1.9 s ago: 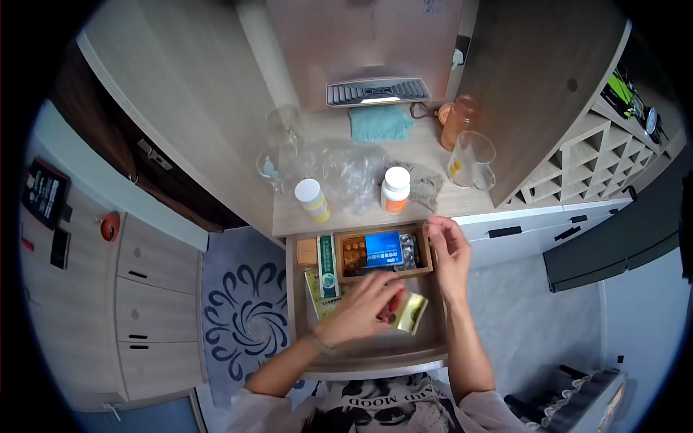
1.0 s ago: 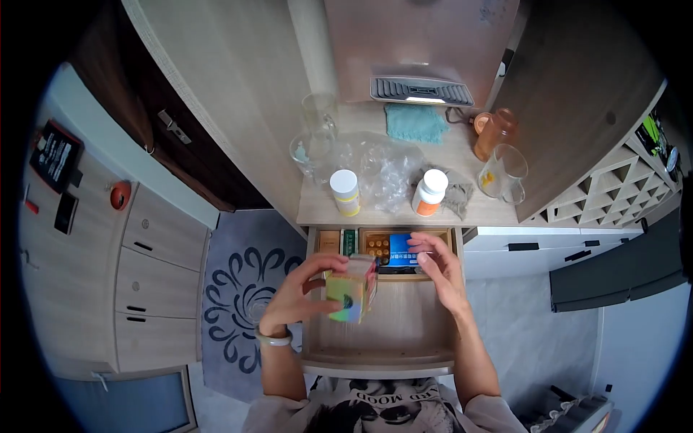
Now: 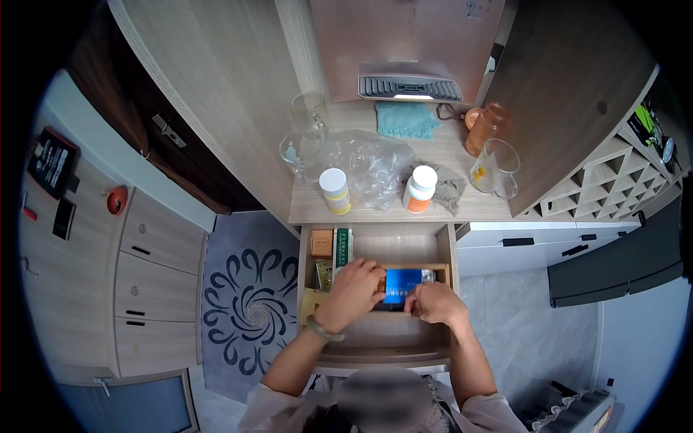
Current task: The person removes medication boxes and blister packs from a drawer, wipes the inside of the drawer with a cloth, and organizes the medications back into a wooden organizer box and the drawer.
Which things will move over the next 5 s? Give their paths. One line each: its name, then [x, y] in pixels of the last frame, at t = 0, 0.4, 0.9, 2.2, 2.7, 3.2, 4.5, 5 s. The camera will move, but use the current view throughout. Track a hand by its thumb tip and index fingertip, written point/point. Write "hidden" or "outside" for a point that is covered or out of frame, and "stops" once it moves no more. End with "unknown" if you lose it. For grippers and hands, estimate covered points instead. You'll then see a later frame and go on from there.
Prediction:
gold box with rose print: [312, 304] [312, 304] [312, 304] [312, 304] [312, 304] [312, 304] [312, 304] [383, 308]
dark blue and white medicine box: [402, 286] [401, 297] [392, 291] [327, 256] stops
wooden organizer box: [403, 289] [400, 303] [400, 303] [400, 303] [400, 303] [400, 304] [312, 300] [254, 306]
gray wiping cloth: [447, 189] [447, 189] [447, 189] [447, 189] [447, 189] [447, 189] [491, 226] [377, 334]
foil blister pack of brown pills: [370, 257] [371, 264] [372, 274] [325, 309] stops
light blue and white medicine box: hidden hidden hidden [375, 305] [375, 305] [384, 303] [275, 291] [215, 299]
left hand: [381, 297]/[384, 276] [381, 302]/[379, 289] [373, 269]/[373, 264] [351, 260]/[346, 247] [331, 252]/[332, 241] [418, 344]/[422, 320] [309, 350]/[331, 337] [256, 347]/[267, 334]
right hand: [419, 305]/[414, 302] [419, 275]/[422, 275] [412, 293]/[423, 286] [408, 302]/[404, 290] [416, 269]/[417, 257] [428, 283]/[423, 277] [499, 250]/[508, 238] [413, 318]/[397, 290]

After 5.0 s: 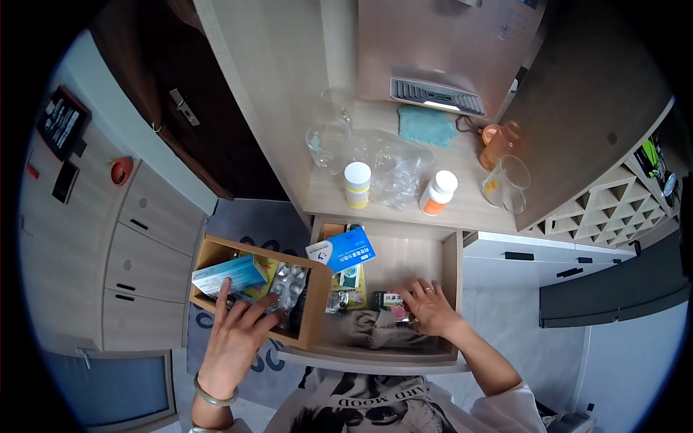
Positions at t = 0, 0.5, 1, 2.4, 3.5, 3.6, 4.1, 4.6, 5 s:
gold box with rose print: [392, 304] [340, 241] [328, 241] [343, 245] [470, 151] [465, 150] [459, 148] stops
dark blue and white medicine box: [341, 251] [341, 251] [341, 251] [351, 254] [449, 159] [445, 161] stops
wooden organizer box: [261, 290] [241, 297] [237, 300] [252, 304] [261, 299] [260, 299] [271, 292] [276, 288] [270, 290]
gray wiping cloth: [381, 330] [381, 330] [366, 325] [400, 252] [400, 252] [400, 252] [400, 252] [387, 260] [377, 241]
light blue and white medicine box: [230, 276] [210, 289] [209, 293] [228, 303] [233, 300] [234, 299] [248, 293] [258, 296] [255, 305]
left hand: [263, 331]/[277, 319] [245, 334]/[255, 317] [247, 335]/[253, 319] [265, 341]/[266, 321] [273, 340]/[274, 320] [275, 338]/[276, 319] [289, 327]/[293, 312] [298, 322]/[300, 304] [298, 312]/[294, 300]
right hand: [415, 319]/[403, 289] [343, 280]/[357, 232] [390, 336]/[379, 318] [354, 251]/[372, 238] [483, 138]/[475, 146] [477, 138]/[469, 146] [498, 192]/[496, 186] [393, 282]/[382, 262] [376, 256]/[366, 237]

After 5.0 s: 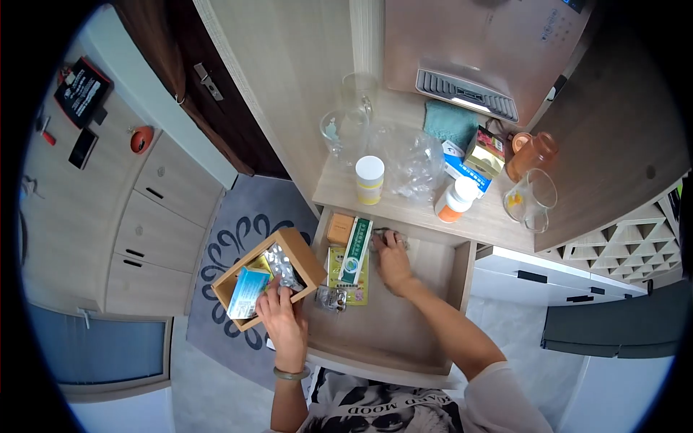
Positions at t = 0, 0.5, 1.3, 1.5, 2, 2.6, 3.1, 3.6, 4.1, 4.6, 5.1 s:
gray wiping cloth: [387, 239] [385, 258] [434, 252] [393, 238] [409, 324] [416, 319] stops
left hand: [293, 304]/[289, 292] [295, 300]/[289, 289] [294, 299]/[290, 285] [295, 301]/[290, 287] [294, 298]/[290, 284] [292, 295]/[285, 283] [292, 297]/[286, 287] [292, 296]/[286, 286] [291, 296]/[285, 287] [292, 293]/[285, 287] [294, 288]/[286, 283]
right hand: [384, 255]/[376, 234] [380, 274]/[372, 253] [426, 263]/[431, 244] [385, 254]/[382, 232] [413, 291]/[428, 288] [417, 257]/[427, 265] [416, 262]/[426, 268] [415, 261]/[425, 267] [414, 266]/[427, 259] [418, 260]/[437, 253] [415, 269]/[432, 259]

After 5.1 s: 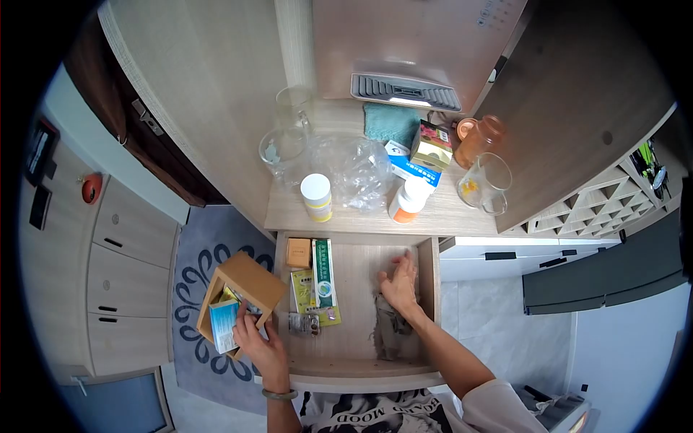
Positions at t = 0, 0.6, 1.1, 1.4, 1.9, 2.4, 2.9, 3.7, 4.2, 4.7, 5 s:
gray wiping cloth: [394, 327] [394, 327] [394, 327] [390, 323] [359, 277] [359, 293] [372, 280] [368, 308] [375, 297] [374, 296] [389, 272]
right hand: [381, 274]/[396, 261] [382, 271]/[398, 257] [381, 282]/[390, 266] [395, 307]/[391, 288] [357, 281]/[341, 262] [363, 292]/[345, 277] [371, 269]/[373, 247] [369, 303]/[348, 286] [352, 285]/[372, 260] [347, 284]/[366, 260] [391, 275]/[380, 252]

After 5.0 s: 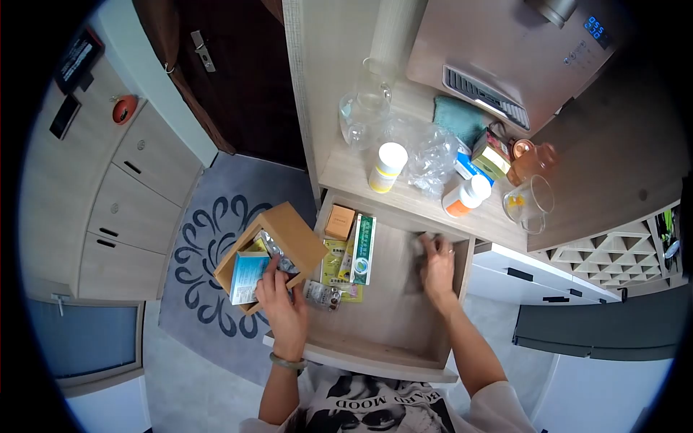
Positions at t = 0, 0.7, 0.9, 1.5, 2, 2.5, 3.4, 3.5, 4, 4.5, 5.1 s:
wooden organizer box: [270, 258] [271, 256] [272, 257] [271, 257] [272, 258] [271, 258] [273, 259] [272, 259] [273, 259] [362, 301] [454, 304]
gray wiping cloth: [426, 260] [401, 284] [396, 255] [379, 307] [402, 342] [467, 359] [413, 330] [411, 336] [516, 337] [450, 338] hidden
light blue and white medicine box: [248, 278] [249, 276] [249, 276] [251, 277] [251, 278] [249, 277] [249, 278] [249, 279] [249, 277] [325, 275] [463, 288]
left hand: [294, 286]/[289, 278] [293, 286]/[286, 274] [293, 286]/[286, 274] [293, 283]/[284, 270] [293, 282]/[285, 273] [294, 284]/[287, 274] [294, 283]/[283, 270] [293, 283]/[281, 270] [295, 284]/[287, 274] [345, 344]/[358, 340] [417, 361]/[433, 354]
right hand: [422, 264]/[419, 239] [410, 278]/[406, 254] [390, 260]/[381, 240] [396, 321]/[373, 316] [417, 345]/[402, 344] [464, 355]/[461, 358] [423, 341]/[412, 331] [426, 346]/[414, 339] [514, 326]/[505, 311] [474, 368]/[467, 313] [486, 359]/[474, 331]

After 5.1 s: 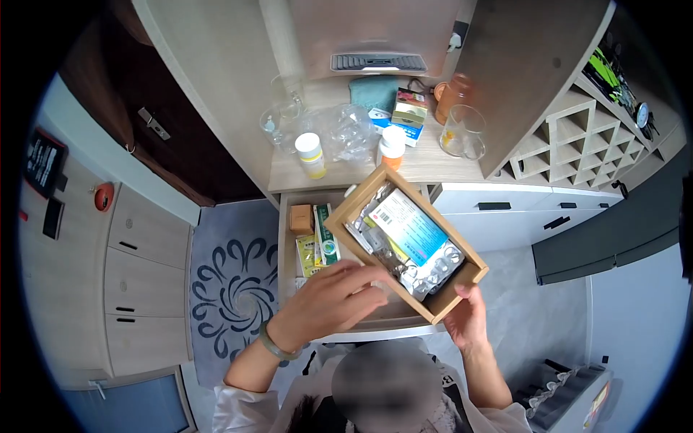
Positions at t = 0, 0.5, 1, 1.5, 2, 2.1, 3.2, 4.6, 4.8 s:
wooden organizer box: [406, 244] [429, 238] [483, 239] [494, 251] [475, 256] [471, 255] [472, 252] [470, 247] [470, 247]
gray wiping cloth: hidden hidden [434, 259] [420, 281] [412, 287] [412, 285] [387, 287] [363, 279] [363, 279]
light blue and white medicine box: [408, 226] [434, 229] [498, 238] [501, 249] [480, 250] [474, 251] [473, 245] [469, 241] [469, 241]
left hand: [372, 301]/[383, 288] [433, 312]/[434, 285] [417, 246]/[413, 237] [395, 300]/[407, 301] [389, 292]/[388, 287] [395, 295]/[397, 287] [382, 304]/[399, 294] [322, 246]/[307, 219] [310, 222]/[308, 197]
right hand: [459, 285]/[444, 265] [486, 280]/[464, 261] [533, 273]/[502, 262] [529, 279]/[512, 269] [498, 295]/[487, 288] [497, 295]/[486, 288] [496, 294]/[487, 286] [493, 288]/[485, 279] [495, 289]/[486, 281]

